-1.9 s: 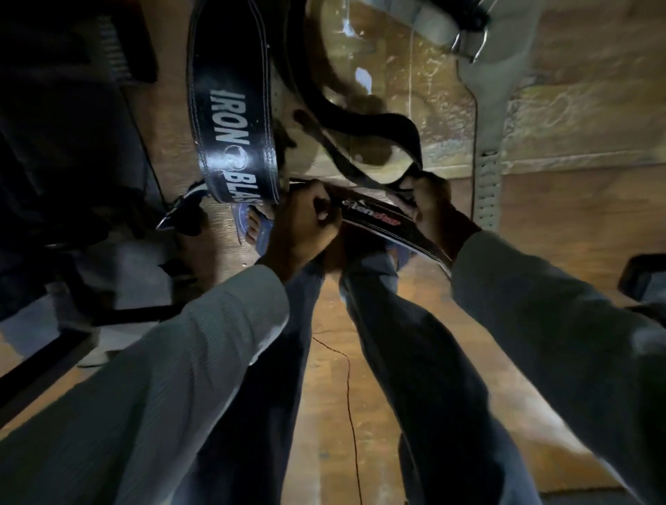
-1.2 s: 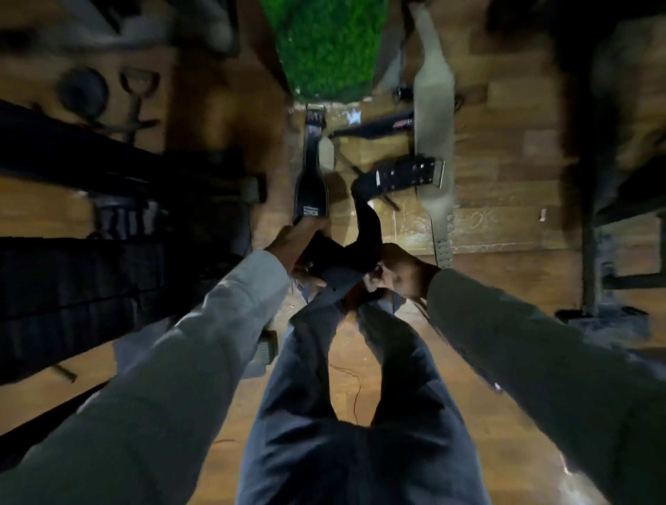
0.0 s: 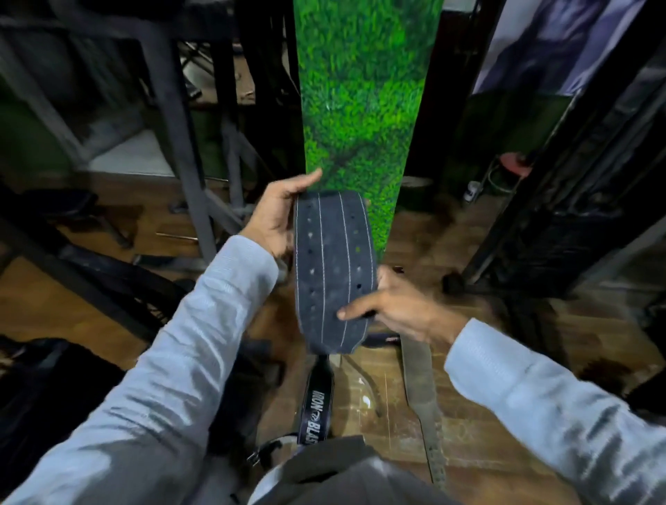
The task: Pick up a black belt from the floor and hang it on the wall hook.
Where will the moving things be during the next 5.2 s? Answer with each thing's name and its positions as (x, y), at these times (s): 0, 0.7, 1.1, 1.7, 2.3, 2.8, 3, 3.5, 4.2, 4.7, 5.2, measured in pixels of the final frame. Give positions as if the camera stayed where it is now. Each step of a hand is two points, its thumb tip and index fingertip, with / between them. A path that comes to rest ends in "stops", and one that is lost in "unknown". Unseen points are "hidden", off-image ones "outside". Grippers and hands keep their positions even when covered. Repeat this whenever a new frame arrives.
wide black USI weightlifting belt: (333, 255) (355, 231) (362, 262) (358, 252) (375, 318) (364, 303) (359, 299) (355, 296) (329, 285) (346, 246) (373, 208)
left hand: (327, 173)/(350, 197) (301, 194)/(346, 206) (315, 158)/(376, 195) (303, 201)/(370, 235) (355, 183)/(388, 212) (383, 238)/(388, 244) (371, 243)/(378, 238) (353, 235)/(361, 227) (323, 210)/(330, 196) (357, 160)/(362, 154) (404, 110)/(415, 97)
right hand: (340, 327)/(335, 295) (405, 128)/(321, 178) (399, 247)/(325, 283) (437, 131)/(351, 173) (440, 224)/(375, 255) (407, 161)/(407, 156) (399, 155)/(408, 156) (385, 149)/(377, 120) (344, 112)/(321, 61) (424, 29)/(391, 105) outside

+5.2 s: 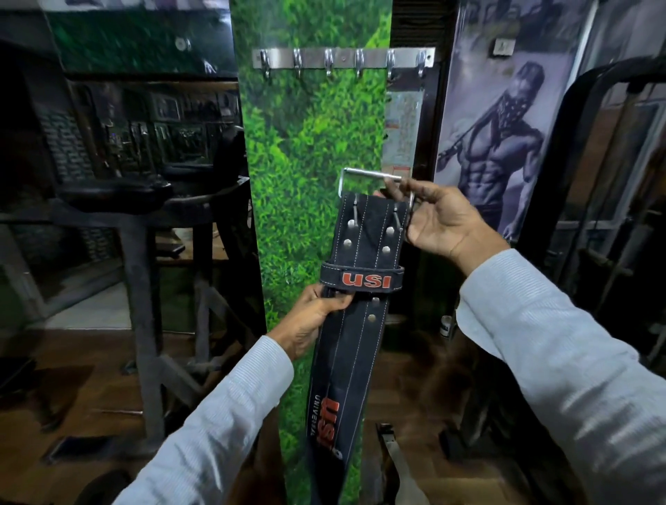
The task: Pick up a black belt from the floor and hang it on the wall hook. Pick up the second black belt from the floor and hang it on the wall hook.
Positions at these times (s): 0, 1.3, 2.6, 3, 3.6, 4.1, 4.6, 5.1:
wide black USI weightlifting belt: (338, 390) (453, 235) (390, 300) stops
black Tenstar weightlifting belt: hidden hidden outside outside outside outside outside (324, 485)
left hand: (352, 305)/(360, 296) (421, 176)/(419, 180) outside outside outside outside outside (334, 500)/(347, 499)
right hand: (400, 186)/(399, 187) (430, 106)/(422, 112) outside outside outside outside outside (360, 476)/outside

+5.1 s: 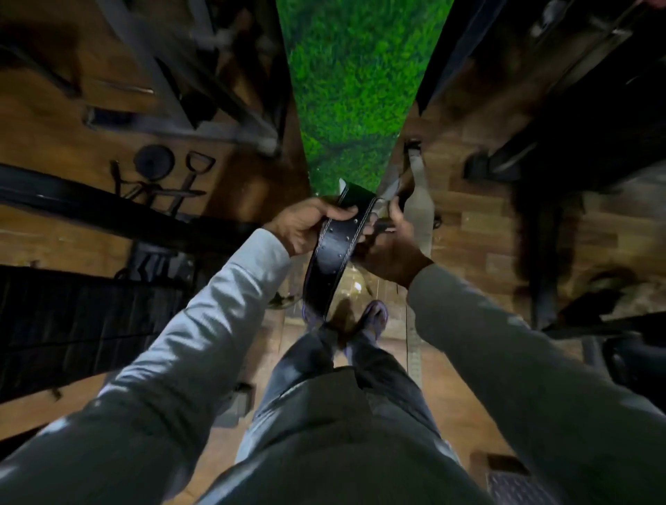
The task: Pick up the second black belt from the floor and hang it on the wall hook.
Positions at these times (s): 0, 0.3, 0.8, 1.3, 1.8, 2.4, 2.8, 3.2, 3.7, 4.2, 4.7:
black Tenstar weightlifting belt: (349, 213) (370, 142) (381, 91) (356, 115) (338, 186) (298, 212) (318, 205) (328, 188) (332, 199) (328, 192) (345, 146)
left hand: (356, 219)/(370, 220) (350, 174)/(374, 193) (375, 106)/(385, 91) (350, 8)/(367, 35) outside/(393, 34) outside (417, 3)/outside outside (458, 3)/outside outside outside
right hand: (388, 200)/(360, 226) (370, 109)/(355, 113) (376, 136)/(356, 134) (381, 10)/outside outside (358, 14)/(382, 19) outside outside outside unknown

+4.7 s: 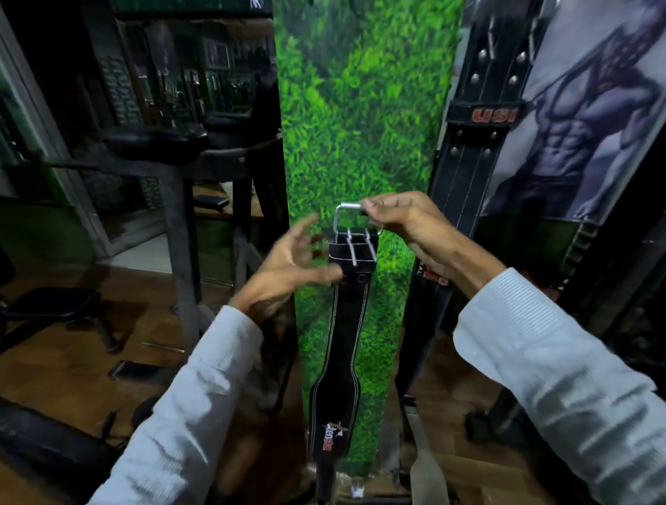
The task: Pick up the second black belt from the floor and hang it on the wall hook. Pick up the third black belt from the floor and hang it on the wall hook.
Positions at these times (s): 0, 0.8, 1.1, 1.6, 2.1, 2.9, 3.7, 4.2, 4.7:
black Tenstar weightlifting belt: (333, 411) (417, 262) (408, 240) (407, 234) (429, 258) (405, 297) stops
left hand: (342, 271)/(332, 227) outside outside outside (434, 21)/(433, 14) (331, 484)/(332, 483) outside outside outside
right hand: (359, 212)/(359, 225) outside outside outside (459, 6)/(458, 9) (363, 472)/(364, 476) unknown

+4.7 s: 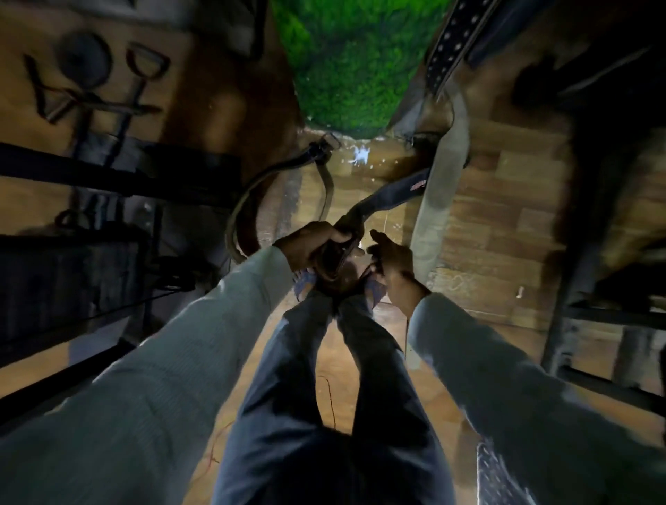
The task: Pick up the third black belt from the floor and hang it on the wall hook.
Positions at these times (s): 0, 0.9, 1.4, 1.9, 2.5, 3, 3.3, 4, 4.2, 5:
black Tenstar weightlifting belt: (395, 193) (335, 29) hidden hidden hidden (31, 1) (218, 170) (212, 183) (271, 225) (239, 136)

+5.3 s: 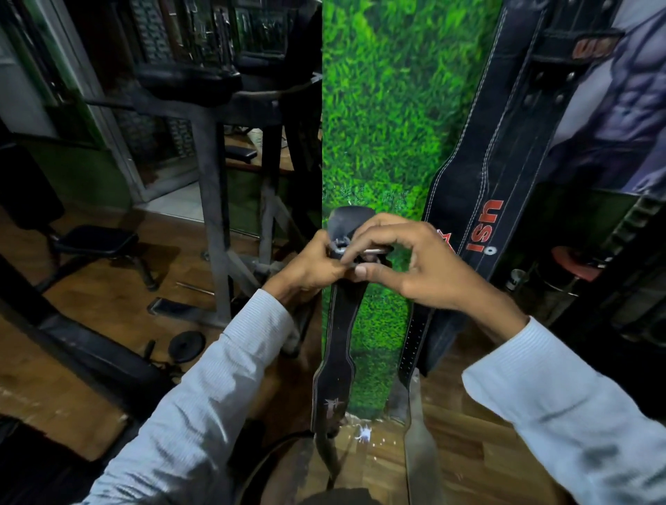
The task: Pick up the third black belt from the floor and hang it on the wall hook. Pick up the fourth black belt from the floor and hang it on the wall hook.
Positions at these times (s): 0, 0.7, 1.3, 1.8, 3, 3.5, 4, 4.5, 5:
black Tenstar weightlifting belt: (335, 380) (376, 339) (405, 230) (403, 227) (376, 368) stops
black Iron Black weightlifting belt: (252, 474) (252, 474) (252, 474) (252, 474) (252, 474) (252, 474) (262, 480) (299, 459) (292, 434)
left hand: (371, 270)/(369, 254) (384, 126)/(390, 122) outside outside outside unknown
right hand: (357, 271)/(348, 257) (405, 123)/(413, 100) outside outside (339, 488)/(331, 485) outside outside outside (334, 491)/(326, 501)

